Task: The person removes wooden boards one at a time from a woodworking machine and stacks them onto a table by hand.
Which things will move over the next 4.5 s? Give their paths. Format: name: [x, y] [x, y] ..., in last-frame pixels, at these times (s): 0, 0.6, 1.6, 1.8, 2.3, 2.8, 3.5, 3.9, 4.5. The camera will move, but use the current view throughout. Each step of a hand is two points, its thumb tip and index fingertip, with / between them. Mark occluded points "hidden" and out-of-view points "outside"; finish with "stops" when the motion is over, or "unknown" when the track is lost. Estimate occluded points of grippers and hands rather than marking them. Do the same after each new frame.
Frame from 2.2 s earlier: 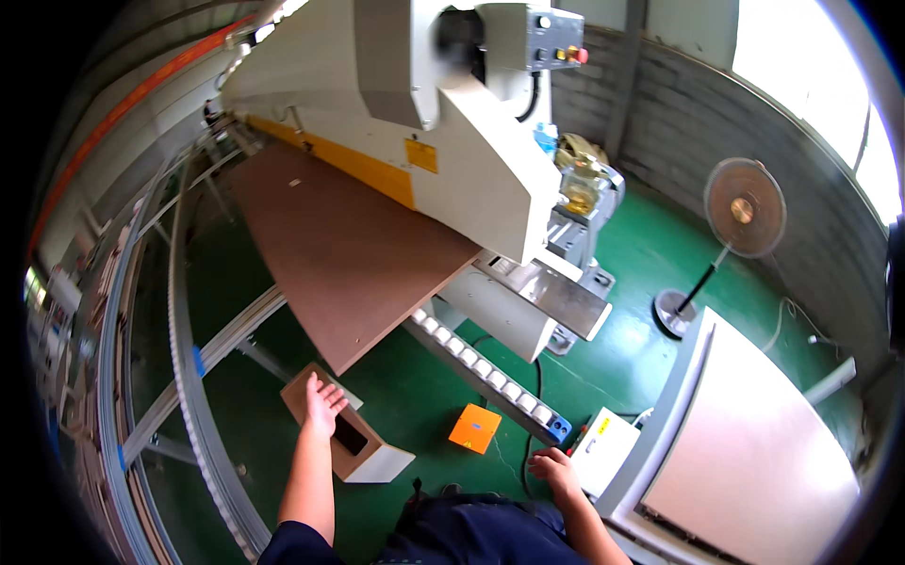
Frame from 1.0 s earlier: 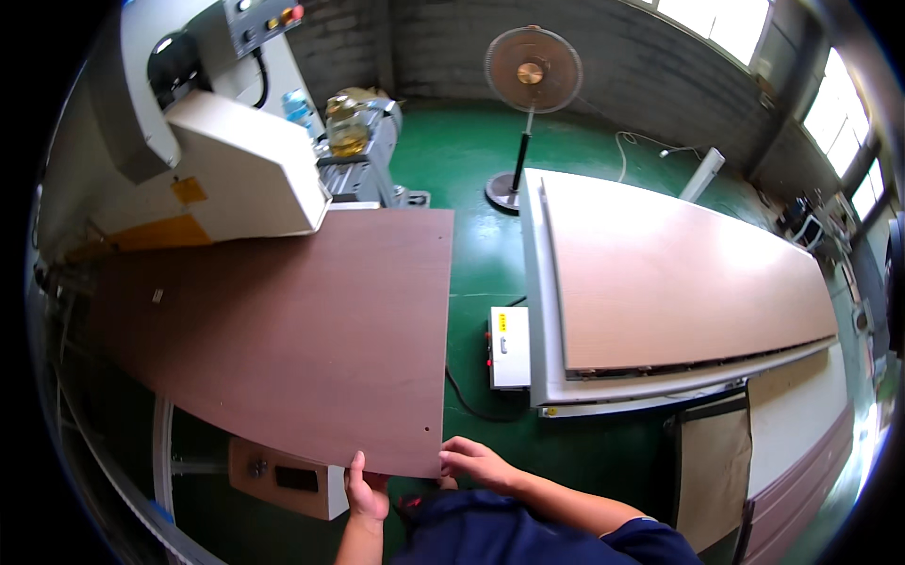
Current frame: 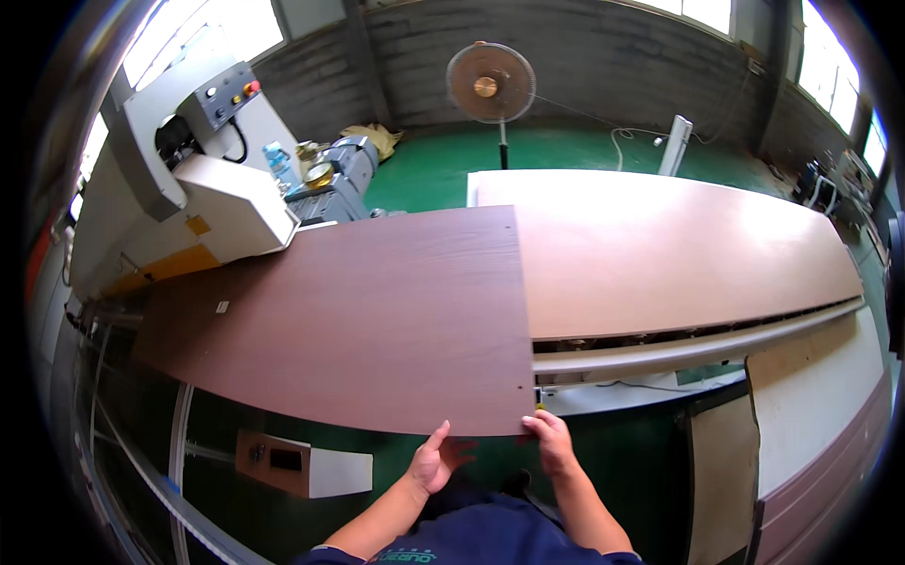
wide brown wooden board with white label: [318, 318] [327, 329] [441, 314] [516, 317] [551, 311] [500, 317] [513, 313] [575, 308] [694, 324]
left hand: [439, 423]/[459, 423] [301, 398]/[310, 397] [355, 423]/[373, 421] [316, 418]/[331, 414] [384, 414]/[400, 419] [294, 367]/[300, 370] [260, 356]/[259, 373] [313, 363]/[323, 376] [480, 438]/[482, 445]
right hand: [527, 418]/[523, 424] [673, 406]/[661, 393] [600, 406]/[593, 397] [649, 408]/[642, 400] [551, 417]/[549, 409] [643, 414]/[634, 405] [644, 410]/[637, 401] [505, 427]/[510, 417] [526, 464]/[532, 456]

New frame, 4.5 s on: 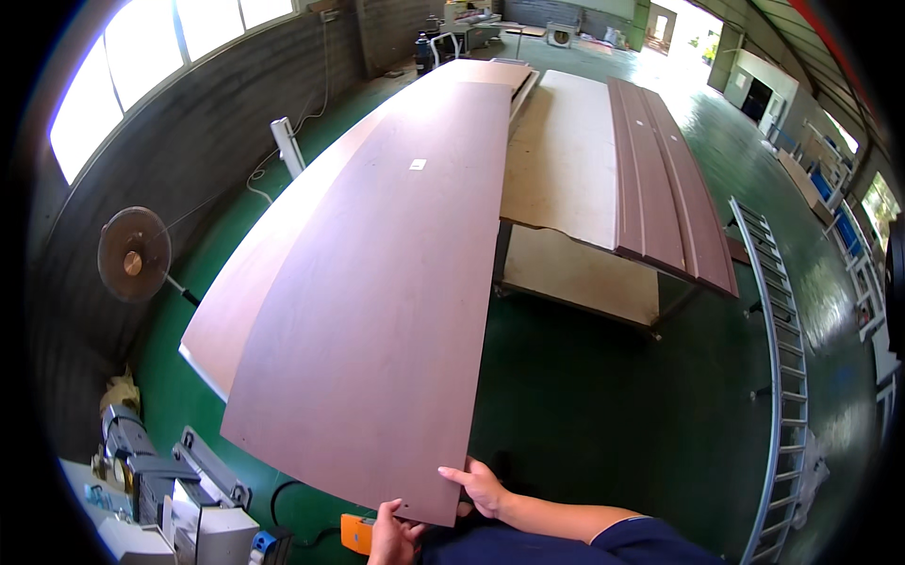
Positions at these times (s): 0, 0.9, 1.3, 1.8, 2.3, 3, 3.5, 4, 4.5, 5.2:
wide brown wooden board with white label: [396, 254] [496, 198] [517, 180] [573, 182] [627, 188] [641, 176] [631, 174] [626, 184] [625, 183] [633, 179]
left hand: [401, 497]/[413, 494] [382, 327]/[351, 327] [396, 325]/[382, 340] [427, 320]/[422, 342] [474, 295]/[467, 318] [511, 276]/[498, 296] [499, 286]/[488, 306] [479, 289]/[466, 311] [468, 267]/[454, 288] [484, 245]/[464, 262]
right hand: [443, 468]/[440, 457] [609, 344]/[609, 361] [640, 330]/[643, 351] [671, 341]/[671, 359] [698, 355]/[695, 372] [700, 361]/[698, 377] [697, 360]/[693, 376] [682, 364]/[677, 377] [666, 374]/[660, 388] [655, 372]/[647, 385]

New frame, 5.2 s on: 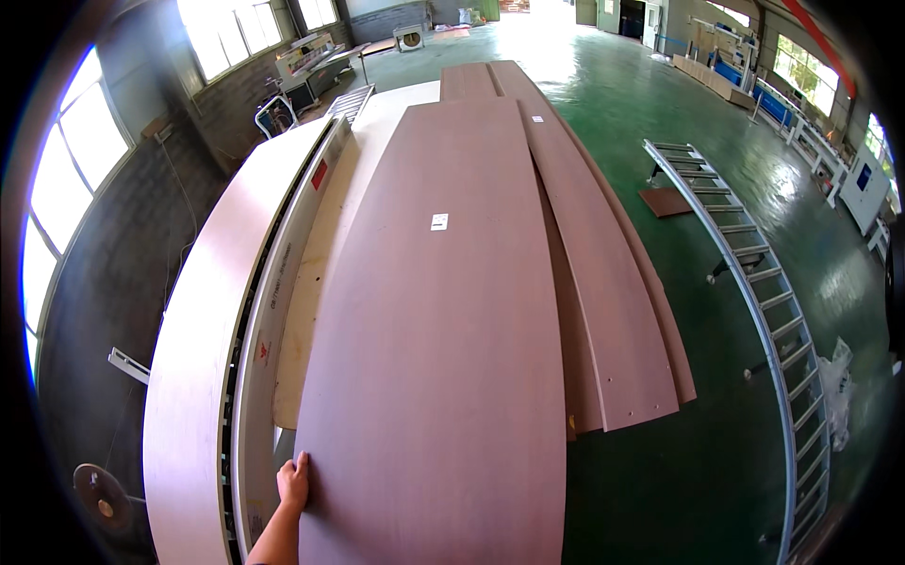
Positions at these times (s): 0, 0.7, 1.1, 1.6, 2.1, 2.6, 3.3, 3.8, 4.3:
wide brown wooden board with white label: [441, 297] [473, 268] [538, 226] [536, 175] [517, 177] [481, 222] stops
left hand: [303, 454]/[298, 475] [353, 391]/[345, 411] [388, 361]/[376, 383] [443, 364]/[402, 350] [457, 352]/[417, 340] [459, 419]/[434, 404] outside unknown
right hand: outside [625, 485]/[623, 498] [668, 427]/[666, 440] [629, 364]/[643, 339] [642, 352]/[650, 319] [653, 388]/[661, 363] [373, 529]/[359, 523] outside outside

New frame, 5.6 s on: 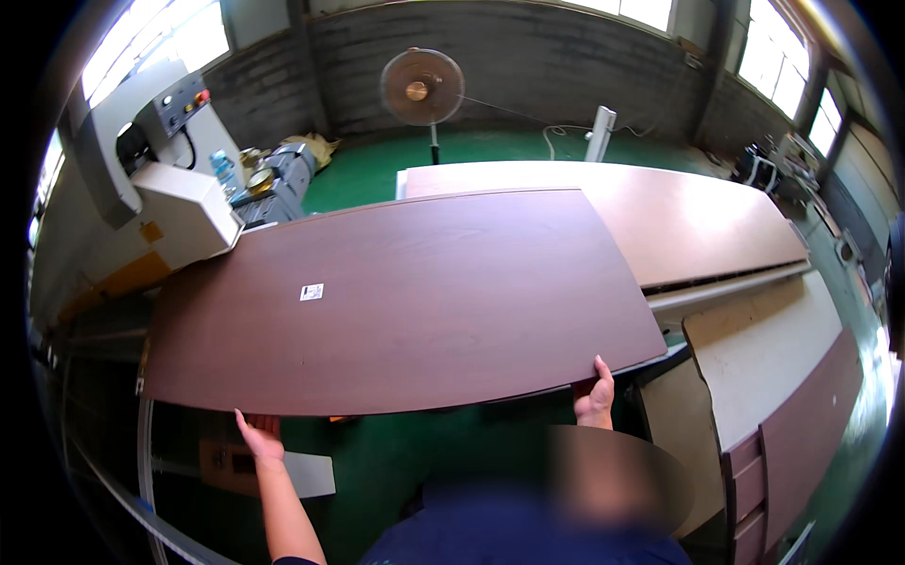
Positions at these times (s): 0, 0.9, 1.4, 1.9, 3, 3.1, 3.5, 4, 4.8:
notched brown wooden board with round stickers: [389, 297] [369, 300] [355, 302] [529, 282] [718, 324] [723, 334] [755, 367] [778, 393] [808, 408]
left hand: [237, 412]/[255, 405] [374, 408]/[388, 402] [209, 401]/[219, 414] [243, 387]/[257, 408] [362, 404]/[360, 411] [368, 402]/[369, 410] [397, 396]/[390, 396] [465, 400]/[447, 414] [607, 419]/[607, 436]
right hand: [597, 357]/[589, 350] [527, 355]/[517, 353] [609, 342]/[596, 337] [643, 354]/[629, 352] [718, 431]/[709, 427] [717, 443]/[709, 439] [721, 467]/[716, 463] [735, 481]/[726, 480] [727, 475]/[722, 480]

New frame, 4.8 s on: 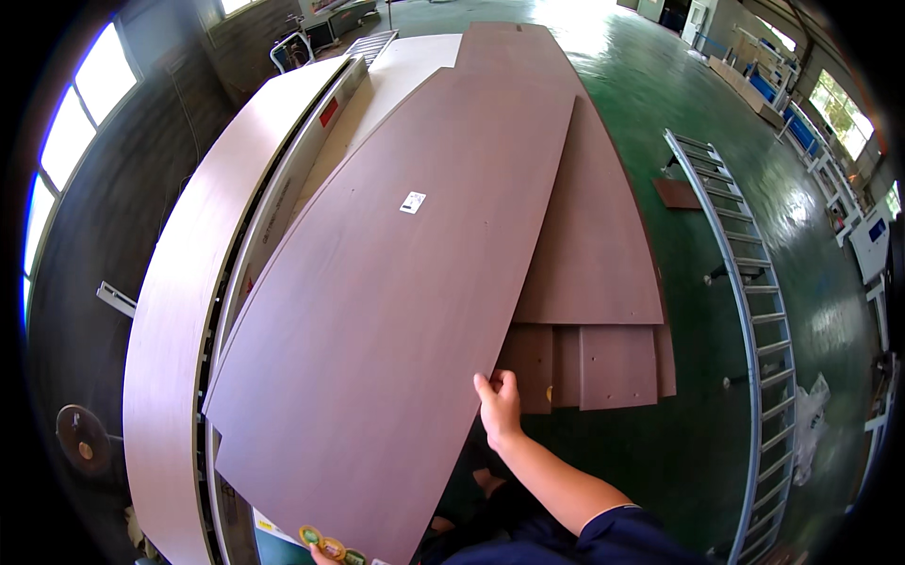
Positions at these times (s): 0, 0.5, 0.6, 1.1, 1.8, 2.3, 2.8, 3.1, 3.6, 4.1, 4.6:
notched brown wooden board with round stickers: [403, 268] [442, 219] [458, 205] [443, 185] [498, 110] [540, 102] [531, 103] [520, 107] [541, 114] [501, 133] hidden
left hand: [313, 538]/[334, 541] [438, 468]/[446, 473] [433, 453]/[438, 459] [314, 295]/[294, 301] [392, 243]/[370, 258] [431, 221]/[407, 237] [435, 220]/[414, 237] [436, 217]/[416, 234] [432, 216]/[411, 232] [417, 276]/[395, 279] [427, 564]/[428, 564]
right hand: [479, 378]/[485, 379] [498, 460]/[513, 456] [517, 463]/[538, 452] [525, 456]/[553, 420] [606, 370]/[619, 341] [639, 325]/[653, 295] [641, 311]/[659, 298] [639, 308]/[659, 295] [635, 309]/[654, 297] [641, 304]/[662, 292] [379, 413]/[376, 394]

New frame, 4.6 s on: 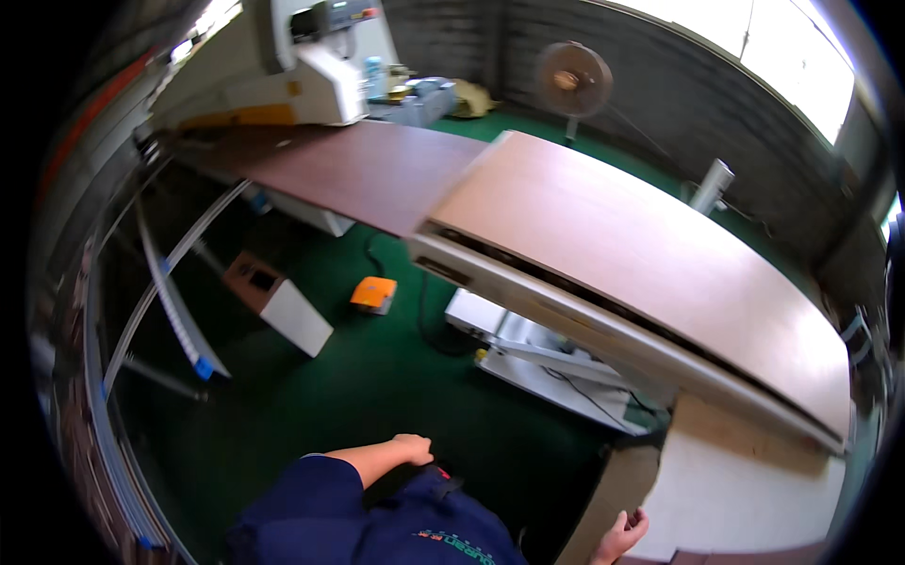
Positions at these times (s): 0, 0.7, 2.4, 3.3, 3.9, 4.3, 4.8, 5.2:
narrower brown wooden board with white label: [339, 162] [339, 162] [494, 181] [566, 208] [614, 231] [642, 269] [632, 278] [649, 352]
left hand: [433, 457]/[427, 450] [357, 344]/[369, 353] [403, 244]/[415, 256] [402, 249]/[414, 251] [413, 236]/[417, 239] [452, 264]/[459, 236] [498, 302]/[505, 271] [535, 303]/[527, 289]
right hand: [622, 510]/[634, 507] [482, 294]/[477, 287] [513, 289]/[510, 287] [564, 326]/[564, 323] [628, 385]/[623, 381] [581, 399]/[581, 398] [492, 403]/[492, 408] [505, 497]/[505, 502]

